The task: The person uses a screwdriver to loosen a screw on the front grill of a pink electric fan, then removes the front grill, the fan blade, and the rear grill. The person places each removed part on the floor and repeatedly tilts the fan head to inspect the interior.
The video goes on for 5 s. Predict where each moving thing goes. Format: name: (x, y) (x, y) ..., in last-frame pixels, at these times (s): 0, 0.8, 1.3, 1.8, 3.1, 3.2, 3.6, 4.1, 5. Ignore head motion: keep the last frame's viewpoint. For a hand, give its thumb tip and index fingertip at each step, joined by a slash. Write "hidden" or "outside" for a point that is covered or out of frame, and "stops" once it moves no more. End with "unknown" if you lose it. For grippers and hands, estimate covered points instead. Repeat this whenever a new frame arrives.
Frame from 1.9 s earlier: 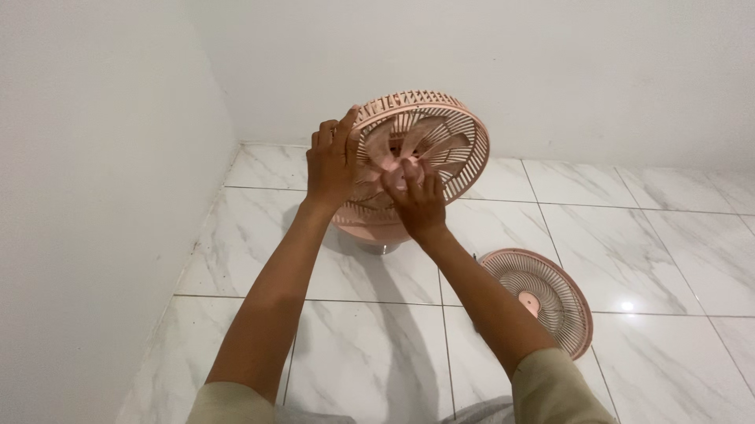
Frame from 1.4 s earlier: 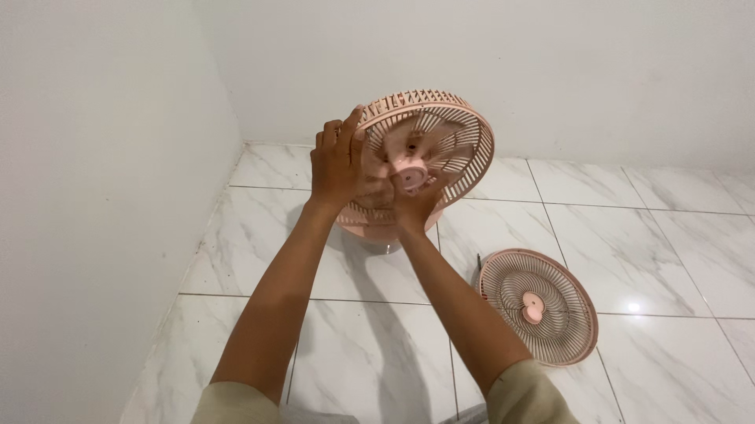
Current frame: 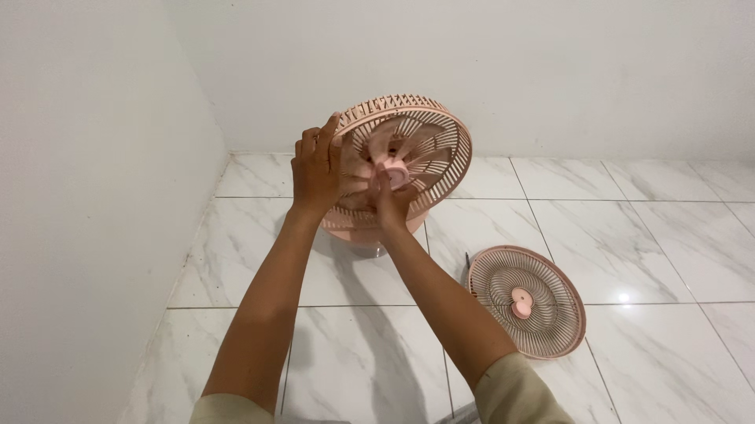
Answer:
right hand: (378, 167)/(406, 179) (388, 190)/(379, 163) (369, 183)/(414, 166) (375, 192)/(399, 163) (386, 170)/(414, 173) (388, 176)/(419, 173) (383, 196)/(376, 173) (375, 192)/(389, 160) (370, 178)/(413, 164)

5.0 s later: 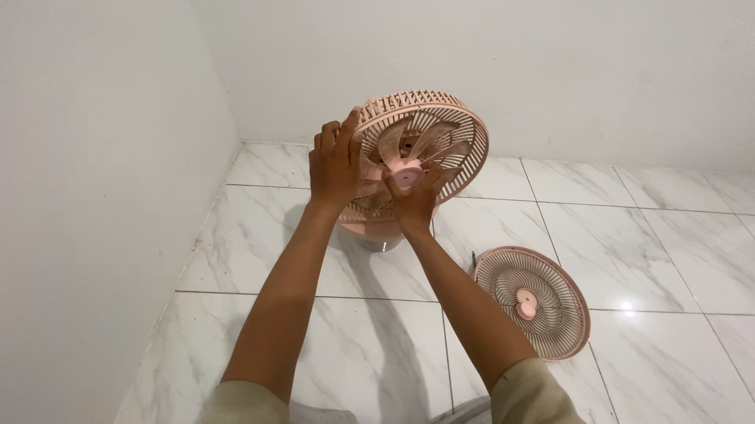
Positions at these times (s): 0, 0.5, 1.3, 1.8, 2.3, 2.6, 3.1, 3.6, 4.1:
pink fan blade: (406, 174) (405, 172) (404, 175) (407, 177) (410, 178) (412, 181) (422, 193) (441, 205) (423, 224)
left hand: (359, 135)/(357, 110) (359, 133)/(356, 108) (359, 135)/(357, 110) (361, 135)/(357, 109) (360, 136)/(357, 111) (360, 135)/(357, 109) (359, 138)/(356, 111) (376, 160)/(366, 130) (409, 255)/(419, 214)
right hand: (384, 172)/(427, 160) (401, 188)/(393, 167) (387, 184)/(417, 158) (387, 183)/(425, 160) (388, 176)/(445, 166) (391, 176)/(434, 171) (399, 190)/(443, 178) (419, 217)/(460, 192) (419, 250)/(435, 218)

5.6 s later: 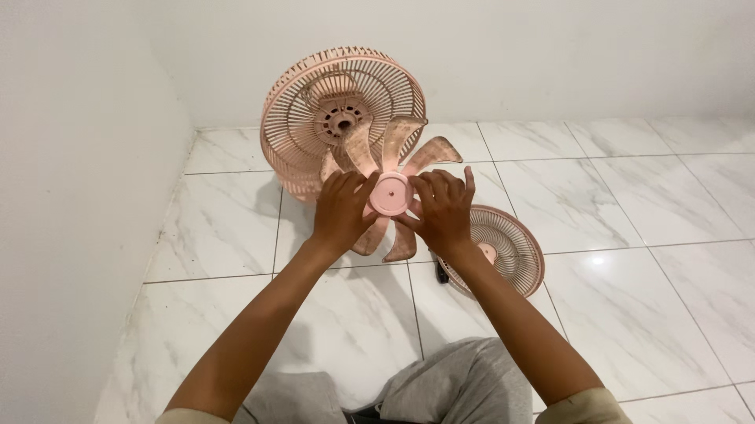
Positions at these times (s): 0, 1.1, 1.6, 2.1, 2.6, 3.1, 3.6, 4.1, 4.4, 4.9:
pink fan blade: (392, 193) (488, 257) (485, 264) (495, 256) (499, 267) stops
pink electric fan body with rear grill: (341, 125) (341, 125) (341, 125) (341, 125) (341, 125) (341, 125) (345, 144) (338, 143) stops
left hand: (378, 215)/(376, 173) (477, 272)/(479, 244) (471, 276)/(474, 252) (459, 269)/(462, 248) (417, 238)/(417, 212) (309, 166)/(298, 143) (286, 138)/(267, 95) (260, 124)/(265, 93) (258, 125)/(265, 91) (266, 129)/(267, 96)
right hand: (394, 214)/(412, 179) (485, 278)/(502, 255) (482, 282)/(496, 262) (482, 281)/(493, 255) (446, 251)/(457, 219) (407, 209)/(427, 167) (399, 114)/(427, 74) (411, 117)/(415, 82) (427, 114)/(414, 85) (433, 119)/(420, 89)

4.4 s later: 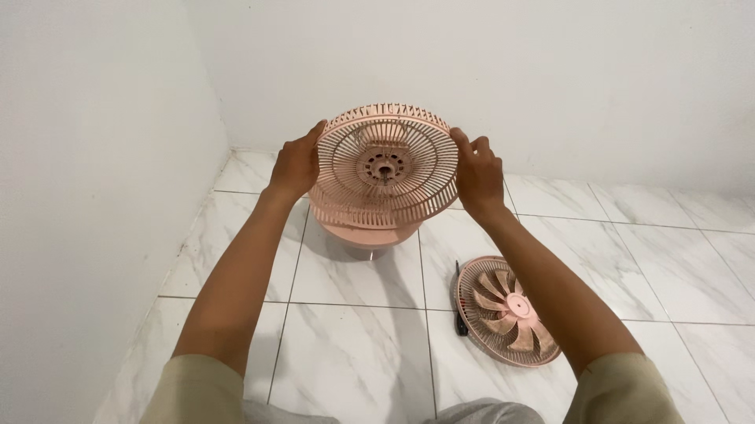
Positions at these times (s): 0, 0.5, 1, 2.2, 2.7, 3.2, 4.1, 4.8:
pink electric fan body with rear grill: (382, 173) (385, 174) (384, 176) (391, 172) (392, 167) (392, 146) (388, 138) (366, 142)
left hand: (314, 147)/(324, 119) (321, 151)/(326, 124) (335, 151)/(326, 139) (363, 143)/(357, 130) (368, 143)/(366, 124) (371, 159)/(355, 137) (381, 166)/(372, 135) (324, 120)/(298, 101)
right hand: (462, 154)/(454, 128) (467, 159)/(459, 132) (423, 154)/(432, 115) (405, 158)/(425, 136) (447, 143)/(447, 120) (450, 111)/(453, 89) (383, 140)/(389, 131) (371, 160)/(388, 133)

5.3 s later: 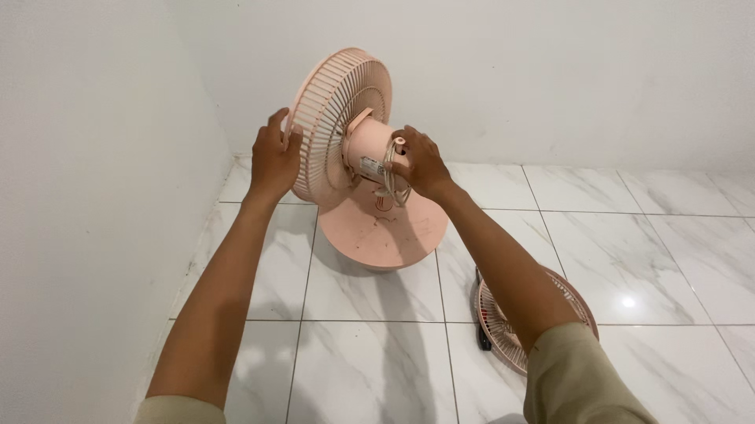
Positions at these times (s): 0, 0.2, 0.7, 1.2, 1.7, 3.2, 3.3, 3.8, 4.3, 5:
pink electric fan body with rear grill: (367, 153) (363, 157) (365, 185) (371, 198) (387, 200) (398, 171) (400, 164) (403, 156) (398, 144) (382, 141)
left hand: (299, 129)/(287, 109) (301, 140)/(297, 130) (359, 176)/(359, 186) (330, 150)/(316, 123) (338, 155)/(334, 128) (353, 139)/(351, 123) (358, 138)/(353, 121) (379, 154)/(356, 131) (390, 162)/(359, 147) (342, 149)/(340, 141)
right hand: (387, 170)/(399, 136) (390, 165)/(406, 117) (357, 194)/(379, 145) (408, 203)/(403, 157) (466, 183)/(452, 143) (455, 140)/(473, 96) (464, 131)/(474, 87) (476, 107)/(486, 73) (392, 173)/(403, 147) (377, 161)/(408, 134)

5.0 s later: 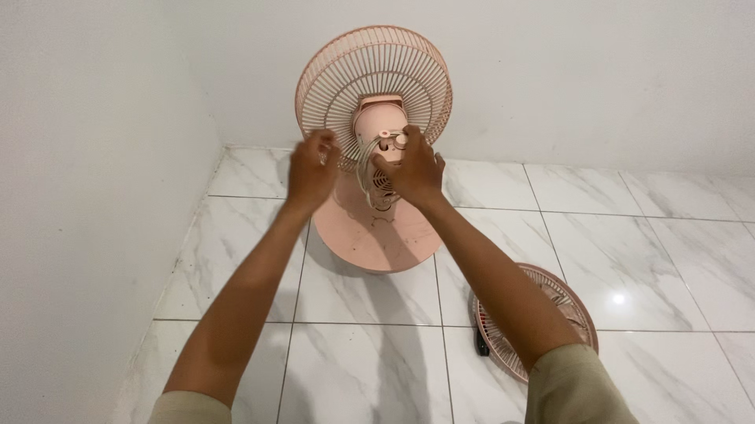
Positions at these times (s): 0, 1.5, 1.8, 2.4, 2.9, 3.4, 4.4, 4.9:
pink electric fan body with rear grill: (379, 138) (345, 200) (357, 212) (381, 212) (389, 217) (395, 199) (405, 159) (404, 160)
left hand: (335, 146)/(333, 137) (343, 192)/(372, 217) (302, 160)/(300, 157) (312, 173)/(308, 148) (327, 183)/(315, 161) (382, 210)/(374, 184) (377, 157)/(345, 115) (380, 163)/(349, 131)
right hand: (373, 160)/(407, 131) (370, 240)/(363, 170) (415, 230)/(396, 169) (472, 201)/(465, 153) (423, 196)/(424, 152) (423, 166)/(470, 128) (488, 107)/(485, 70) (487, 100)/(485, 55)

